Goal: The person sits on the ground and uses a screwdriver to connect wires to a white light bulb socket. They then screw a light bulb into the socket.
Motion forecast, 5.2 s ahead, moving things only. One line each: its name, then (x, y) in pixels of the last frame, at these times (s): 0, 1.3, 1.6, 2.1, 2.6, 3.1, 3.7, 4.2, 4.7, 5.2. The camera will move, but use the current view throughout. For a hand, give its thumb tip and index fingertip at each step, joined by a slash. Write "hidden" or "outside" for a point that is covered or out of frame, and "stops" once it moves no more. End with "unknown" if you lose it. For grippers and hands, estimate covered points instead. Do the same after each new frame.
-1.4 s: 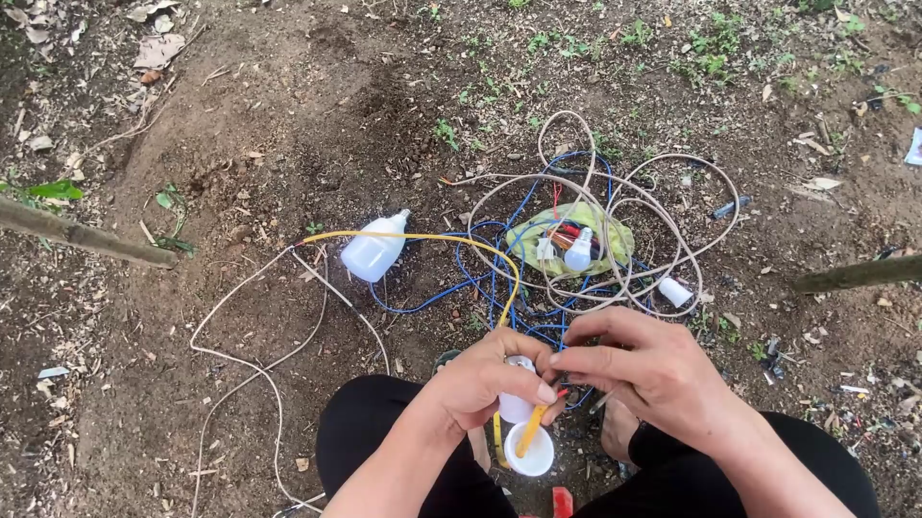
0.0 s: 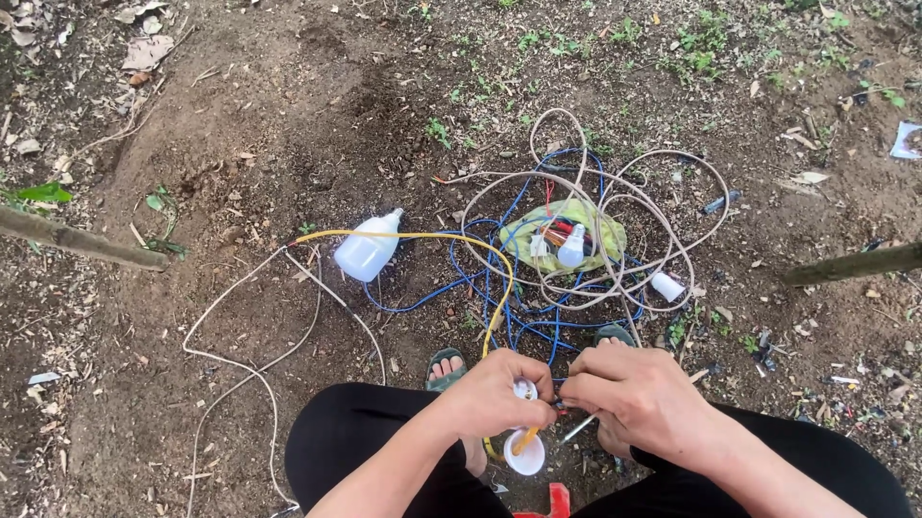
white bulb socket body: (524, 391) (524, 329) (518, 314) (512, 310) (514, 309) (516, 310) (523, 304) (522, 305) (523, 311) (523, 313)
white socket cap: (524, 452) (590, 360) (590, 364) (599, 354) (599, 354) (598, 351) (572, 357) (572, 342) (582, 332) (583, 331)
yellow cable: (481, 245) (486, 245) (484, 238) (488, 240) (492, 239) (493, 239) (492, 237) (492, 239) (499, 239) (501, 239)
yellow-handled screwdriver: (594, 417) (631, 343) (617, 356) (619, 354) (617, 353) (616, 352) (598, 347) hidden hidden hidden
left hand: (545, 417)/(540, 415) (539, 366)/(530, 300) (528, 346)/(529, 297) (526, 334)/(519, 288) (519, 334)/(519, 286) (523, 334)/(523, 286) (512, 326)/(524, 279) (524, 334)/(526, 283) (531, 337)/(532, 287) (547, 335)/(530, 288)
right hand: (580, 399)/(573, 397) (582, 344)/(574, 335) (568, 356)/(567, 355) (571, 351)/(573, 347) (570, 352)/(573, 349) (573, 351)/(572, 346) (550, 346)/(543, 344) (546, 341)/(549, 338) (557, 332)/(560, 323) (556, 320)/(559, 324)

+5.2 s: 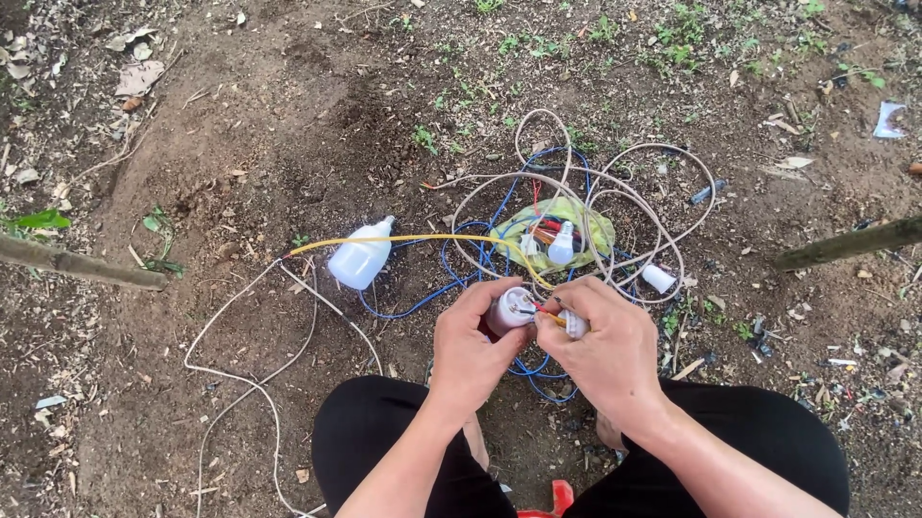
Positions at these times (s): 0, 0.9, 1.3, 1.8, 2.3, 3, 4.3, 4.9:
white bulb socket body: (513, 309) (504, 303) (505, 305) (472, 315) (462, 325) (471, 351) (462, 326) (492, 310)
white socket cap: (573, 324) (549, 338) (552, 336) (553, 335) (556, 335) (570, 360) (561, 339) (563, 334)
left hand: (538, 330)/(519, 284) (512, 301)/(505, 281) (512, 300)/(506, 282) (509, 326)/(495, 300) (507, 327)/(494, 296) (508, 372)/(518, 332) (514, 338)/(492, 273) (518, 342)/(512, 284)
right hand: (546, 314)/(549, 318) (521, 330)/(523, 329) (524, 325)/(533, 328) (528, 323)/(533, 327) (532, 326)/(532, 326) (544, 358)/(546, 365) (537, 337)/(532, 336) (537, 337)/(537, 332)

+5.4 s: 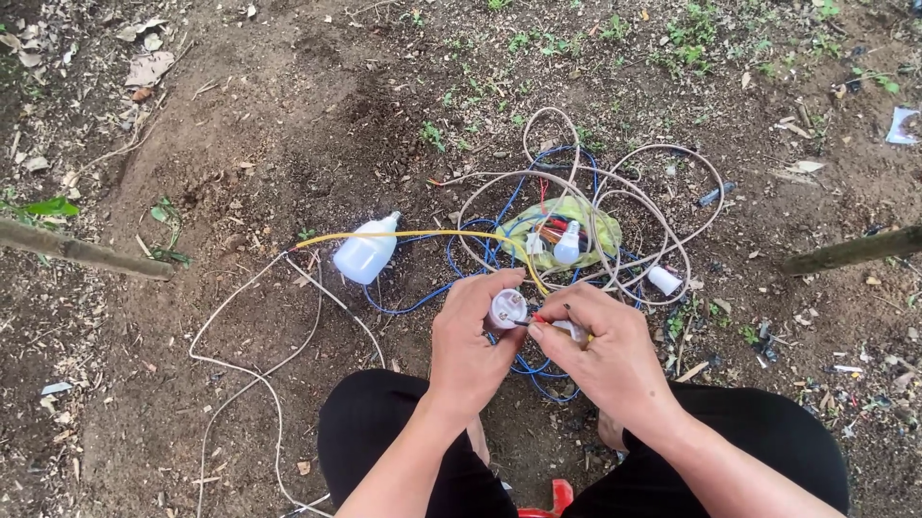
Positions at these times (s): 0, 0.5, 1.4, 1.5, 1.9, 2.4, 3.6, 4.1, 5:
left hand: (518, 336)/(518, 278) (517, 332)/(519, 280) (514, 318)/(526, 276) (512, 318)/(523, 276) (509, 308)/(524, 277) (525, 323)/(521, 276) (518, 304)/(520, 270) (536, 334)/(531, 283) (535, 347)/(536, 290)
right hand: (541, 337)/(541, 328) (542, 336)/(541, 327) (543, 328)/(536, 336) (542, 329)/(535, 335) (539, 328)/(529, 330) (538, 322)/(533, 321) (528, 327)/(526, 327) (537, 321)/(534, 319) (530, 325)/(538, 309)

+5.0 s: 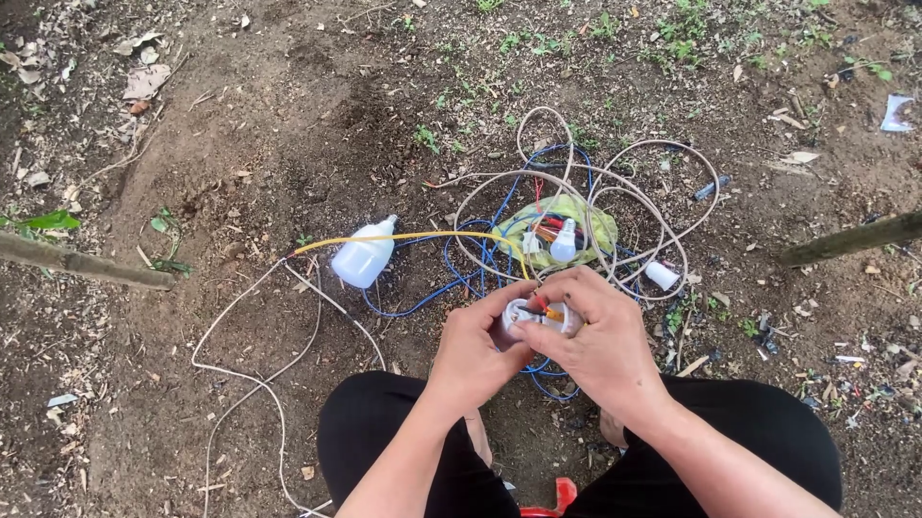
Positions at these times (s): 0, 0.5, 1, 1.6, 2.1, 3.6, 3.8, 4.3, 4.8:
white bulb socket body: (516, 319) (519, 333) (464, 323) (462, 329) (498, 322) (496, 317) stops
white socket cap: (562, 318) (561, 324) (572, 314) (559, 331) (574, 321) (560, 335) (560, 335) (557, 336) (551, 335)
yellow-handled screwdriver: hidden hidden (603, 299) (589, 323) (600, 326) hidden hidden hidden hidden
left hand: (531, 347)/(531, 291) (543, 353)/(546, 306) (517, 337)/(490, 327) (519, 323)/(513, 317) (537, 346)/(504, 261) (514, 336)/(509, 278) (512, 335)/(479, 247) (514, 326)/(473, 249) (512, 316)/(467, 249)
right hand: (524, 326)/(532, 310) (538, 333)/(524, 326) (560, 293)/(545, 305) (543, 323)/(532, 332) (546, 317)/(539, 319) (533, 338)/(528, 331) (533, 339)/(527, 329) (530, 334)/(530, 328) (523, 335)/(519, 329)

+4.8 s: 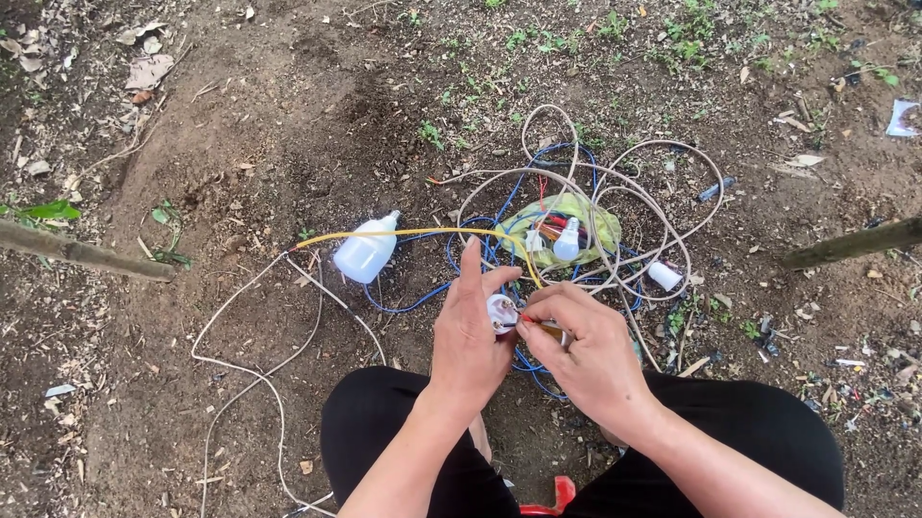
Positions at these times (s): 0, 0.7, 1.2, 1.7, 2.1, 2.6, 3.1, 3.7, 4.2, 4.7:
white bulb socket body: (501, 312) (499, 311) (501, 307) (504, 304) (497, 301) (482, 302) (486, 302) (486, 303) (483, 303) (473, 300)
white socket cap: (555, 334) (553, 335) (556, 329) (553, 327) (538, 326) (513, 324) (516, 321) (516, 322) (509, 320) (499, 317)
yellow cable: (490, 232) (488, 231) (490, 233) (489, 233) (487, 236) (475, 232) stops
yellow-handled screwdriver: hidden hidden hidden (588, 329) (606, 318) (581, 312) (568, 322) (574, 314) (585, 317) (573, 315)
left hand: (514, 314)/(472, 246) (515, 315)/(461, 242) (528, 326)/(489, 259) (532, 335)/(525, 282) (527, 315)/(519, 268) (503, 321)/(496, 266) (499, 325)/(499, 265) (503, 323)/(498, 269) (498, 321)/(493, 266) (489, 319)/(486, 266)
right hand: (527, 333)/(523, 328) (524, 335)/(524, 326) (526, 329)/(528, 322) (540, 317)/(533, 315) (603, 269)/(557, 269) (597, 336)/(557, 294) (592, 343)/(568, 317) (594, 336)/(573, 312) (601, 333)/(581, 300) (594, 328)/(581, 305)

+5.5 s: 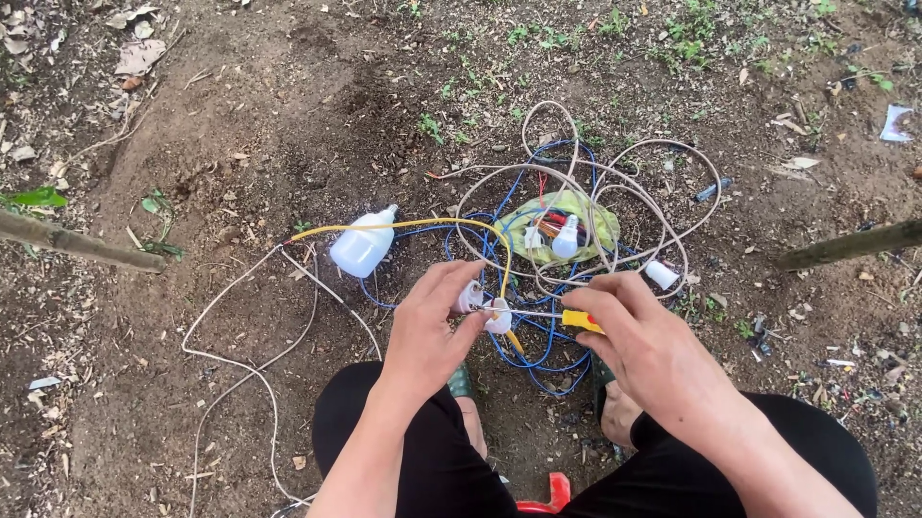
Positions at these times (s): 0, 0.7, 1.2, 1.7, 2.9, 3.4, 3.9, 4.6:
yellow-handled screwdriver: (568, 317) (561, 317) (555, 328) (535, 325) (522, 331) (524, 347) (526, 344) (583, 341)
left hand: (485, 319)/(484, 263) (478, 318)/(480, 265) (476, 312)/(480, 265) (470, 316)/(475, 266) (476, 320)/(487, 273) (481, 326)/(498, 281) (493, 314)/(501, 280) (490, 316)/(486, 275)
right hand: (584, 340)/(569, 303) (573, 333)/(568, 310) (555, 337)/(549, 311) (550, 336)/(540, 312) (550, 345)/(525, 314) (534, 354)/(519, 366) (535, 345)/(522, 359) (543, 361)/(538, 333)

